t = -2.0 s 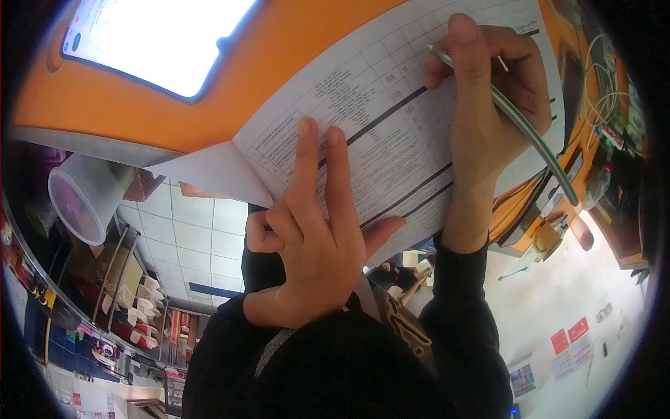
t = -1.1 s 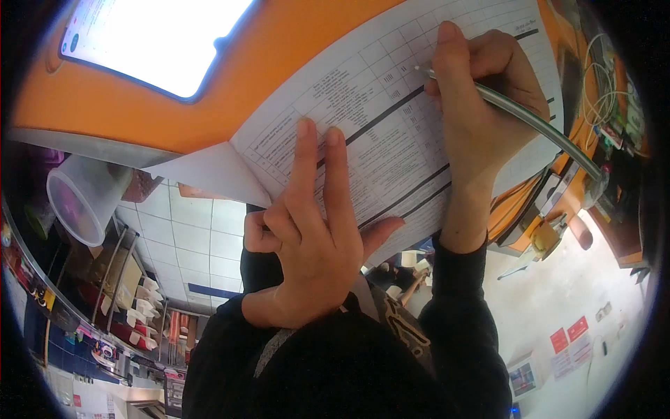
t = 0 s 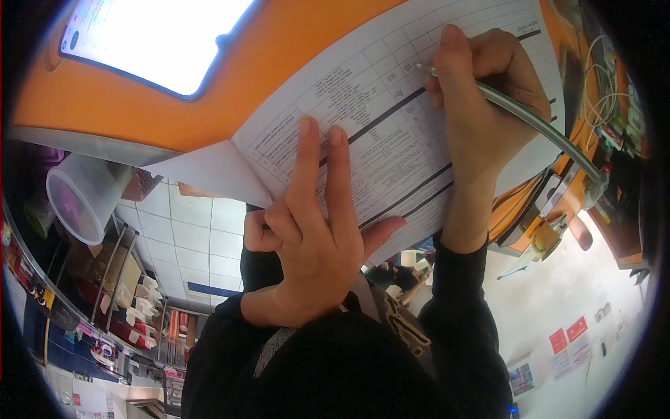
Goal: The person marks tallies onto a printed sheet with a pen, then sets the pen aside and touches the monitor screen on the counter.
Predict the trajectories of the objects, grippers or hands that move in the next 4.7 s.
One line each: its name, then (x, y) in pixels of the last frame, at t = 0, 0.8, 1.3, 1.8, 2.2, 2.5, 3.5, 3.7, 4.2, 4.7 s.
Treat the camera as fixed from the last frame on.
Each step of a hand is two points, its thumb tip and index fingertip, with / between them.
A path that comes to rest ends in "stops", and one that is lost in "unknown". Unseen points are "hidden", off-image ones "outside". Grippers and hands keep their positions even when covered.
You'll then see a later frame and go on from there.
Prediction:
left hand: (407, 222)/(329, 142) (397, 217)/(365, 169) (393, 215)/(370, 164) (395, 207)/(370, 168) (391, 205)/(372, 170) (388, 202)/(372, 176) (402, 219)/(369, 160) (384, 200)/(366, 170) (402, 218)/(369, 159) (400, 219)/(369, 161)
right hand: (444, 36)/(458, 65) (466, 34)/(474, 69) (462, 33)/(471, 69) (465, 32)/(468, 64) (460, 28)/(462, 63) (458, 32)/(462, 63) (452, 33)/(459, 64) stops

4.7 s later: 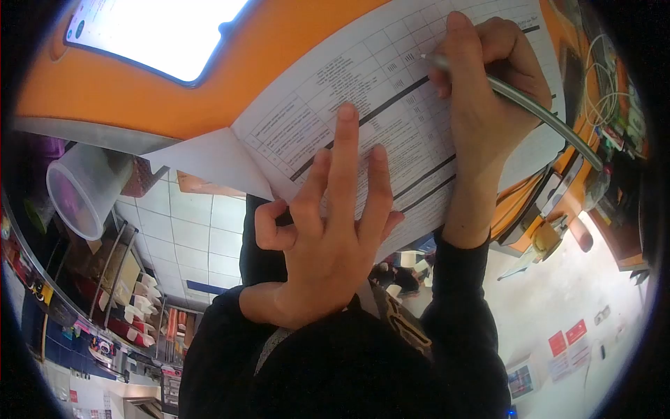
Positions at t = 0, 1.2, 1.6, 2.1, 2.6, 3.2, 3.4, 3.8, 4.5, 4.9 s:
left hand: (401, 211)/(370, 150) (403, 212)/(371, 150) (404, 214)/(373, 154) (387, 198)/(367, 163) (402, 209)/(365, 161) (392, 204)/(370, 165) (392, 203)/(371, 164) (389, 201)/(368, 165) (388, 199)/(371, 163) (400, 209)/(368, 157)
right hand: (452, 21)/(460, 55) (456, 23)/(459, 57) (457, 23)/(459, 54) (470, 5)/(477, 56) stops

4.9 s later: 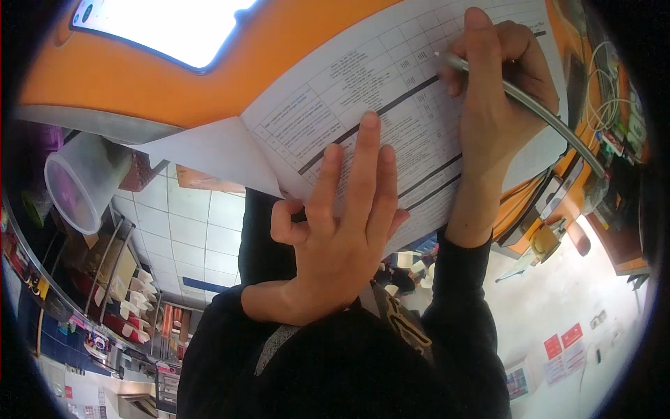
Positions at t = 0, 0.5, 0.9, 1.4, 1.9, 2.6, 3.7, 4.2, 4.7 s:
green and white striped pen: (524, 98) (525, 100) (519, 97) (523, 114) (525, 126) (531, 155) (515, 146) stops
right hand: (478, 8)/(486, 57) (479, 6)/(485, 55) (469, 1)/(485, 40) (459, 43)/(476, 76) (464, 44)/(483, 85) (474, 56)/(486, 102) (436, 61)/(465, 88) stops

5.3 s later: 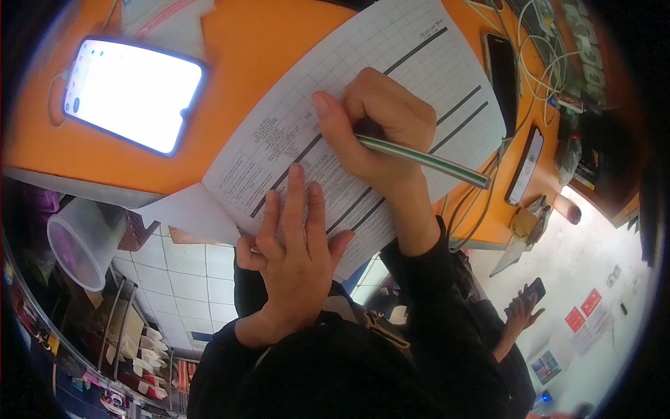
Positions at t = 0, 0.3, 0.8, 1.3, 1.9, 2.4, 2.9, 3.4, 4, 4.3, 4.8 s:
green and white striped pen: (401, 152) (400, 152) (403, 124) (398, 122) (410, 122) stops
right hand: (311, 109)/(344, 122) (316, 103)/(343, 125) (327, 94)/(353, 110) (327, 87)/(355, 99) (332, 87)/(357, 107) (336, 86)/(357, 106) (332, 86)/(355, 108) (337, 87)/(361, 111) (336, 84)/(360, 108) (339, 87)/(362, 108) (342, 86)/(365, 110)

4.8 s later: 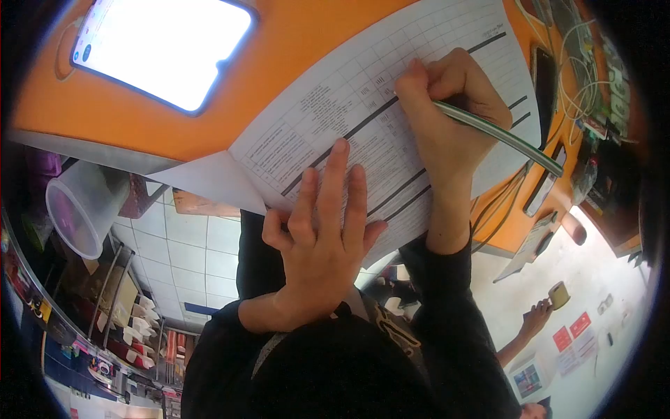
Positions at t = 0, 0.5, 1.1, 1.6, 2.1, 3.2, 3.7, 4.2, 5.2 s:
green and white striped pen: (475, 123) (474, 125) (478, 118) (475, 123) (478, 121) (472, 153) (471, 141) stops
left hand: (383, 218)/(350, 177) (381, 217)/(351, 176) (379, 216)/(351, 174) (380, 219)/(347, 178) (379, 217)/(352, 176) (372, 225)/(368, 189) stops
right hand: (407, 67)/(428, 99) (405, 69)/(423, 96) (406, 64)/(426, 93) (406, 67)/(424, 94) (410, 63)/(429, 95) (414, 96)/(434, 120) (406, 91)/(426, 110) (414, 89)/(434, 116) (413, 89)/(432, 113)

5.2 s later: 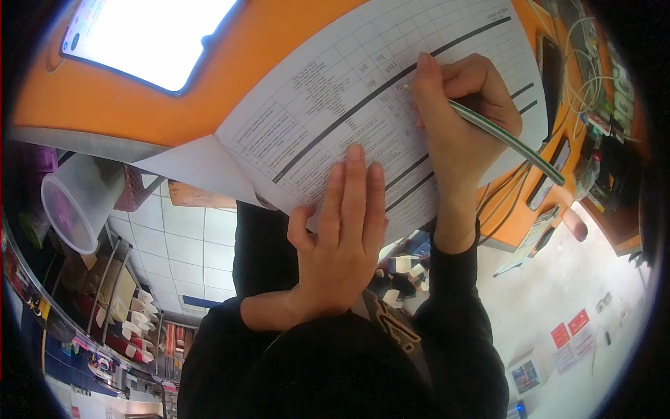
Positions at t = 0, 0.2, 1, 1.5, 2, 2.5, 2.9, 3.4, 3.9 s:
green and white striped pen: (483, 124) (484, 128) (483, 125) (484, 124) (492, 129) (490, 159) (536, 162) (482, 137) (482, 140)
right hand: (419, 66)/(440, 92) (423, 67)/(441, 94) (422, 65)/(442, 91) (424, 62)/(440, 90) (447, 66)/(459, 92) (458, 84)/(476, 108) (513, 94)/(525, 112) (410, 85)/(433, 93) (418, 83)/(447, 80)

